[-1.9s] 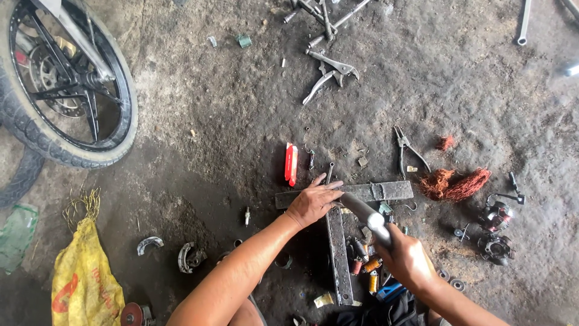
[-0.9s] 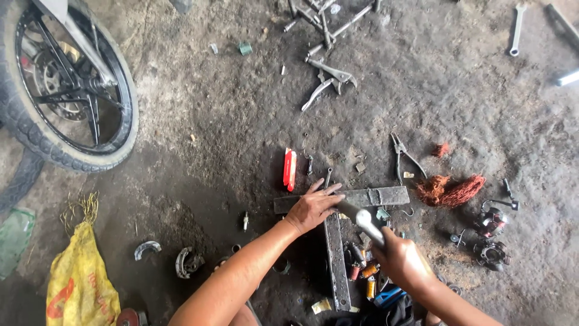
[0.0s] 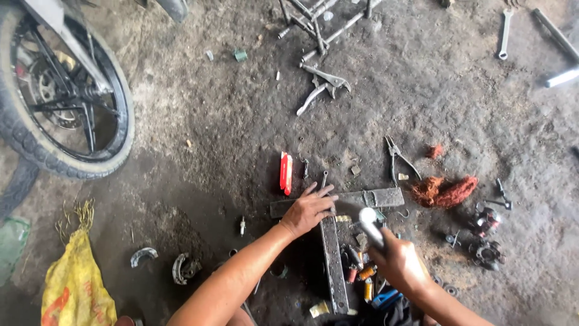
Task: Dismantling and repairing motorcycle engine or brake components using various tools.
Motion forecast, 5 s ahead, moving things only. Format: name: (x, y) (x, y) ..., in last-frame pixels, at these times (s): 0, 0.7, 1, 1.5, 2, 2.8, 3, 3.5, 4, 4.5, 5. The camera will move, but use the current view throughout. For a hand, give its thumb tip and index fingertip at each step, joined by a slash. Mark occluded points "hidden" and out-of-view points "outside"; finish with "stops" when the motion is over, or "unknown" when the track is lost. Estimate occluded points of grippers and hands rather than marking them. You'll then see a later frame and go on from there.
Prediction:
metal hammer: (369, 223) (379, 222) (358, 256) hidden hidden hidden hidden hidden hidden hidden hidden
T-shaped steel stand: (328, 229) (328, 229) (328, 229) (328, 229) (364, 237) (465, 239) stops
round black stator: hidden (321, 199) (319, 200) (318, 198) (331, 232) (355, 233) (356, 234) (357, 235) (359, 246) (358, 242) (360, 248)
left hand: (328, 213)/(336, 201) (333, 199)/(331, 186) (318, 189)/(320, 188) (317, 218)/(318, 181) (350, 246)/(334, 210) (351, 245)/(364, 220) (345, 231)/(365, 219) (351, 226)/(369, 210) (368, 270)/(363, 217) (368, 271)/(369, 228) (367, 261)/(367, 241)
right hand: (373, 248)/(376, 242) (380, 250)/(382, 243) (374, 275)/(380, 267) (350, 317)/(341, 309) (361, 254)/(354, 243) (376, 240)/(369, 229) (376, 239)/(374, 234) (383, 236)/(373, 228) (383, 238)/(378, 236) (386, 260)/(388, 231) (384, 264)/(380, 236)

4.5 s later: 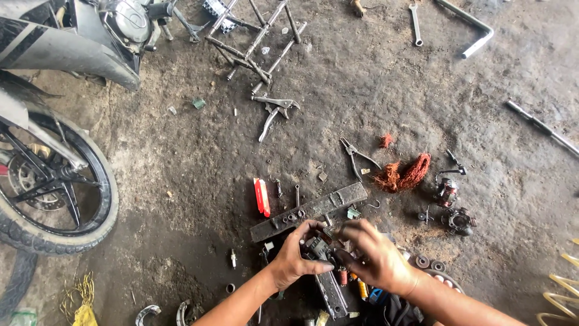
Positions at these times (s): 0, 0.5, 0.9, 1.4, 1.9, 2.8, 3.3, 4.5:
round black stator: (318, 247) (323, 252) (326, 255) (327, 263) (323, 255) (326, 265) (324, 263) (325, 259)
left hand: (328, 271)/(328, 231) (328, 262)/(331, 244) (343, 277)/(324, 239) (346, 285)/(318, 236) (347, 284)/(312, 228) (336, 307)/(334, 244) (342, 292)/(320, 237) (347, 277)/(315, 235)
right hand: (348, 256)/(341, 229) (347, 261)/(335, 236) (342, 252)/(344, 240) (343, 246)/(344, 239) (347, 254)/(335, 240) (341, 250)/(337, 244) (357, 258)/(350, 249) (346, 254)/(342, 251)

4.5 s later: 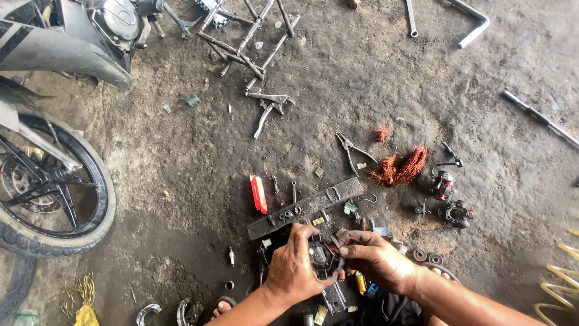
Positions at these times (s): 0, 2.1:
round black stator: (322, 256) (285, 219)
left hand: (345, 274)/(312, 232) (294, 239)/(279, 200)
right hand: (343, 250)/(339, 248) (432, 319)/(445, 287)

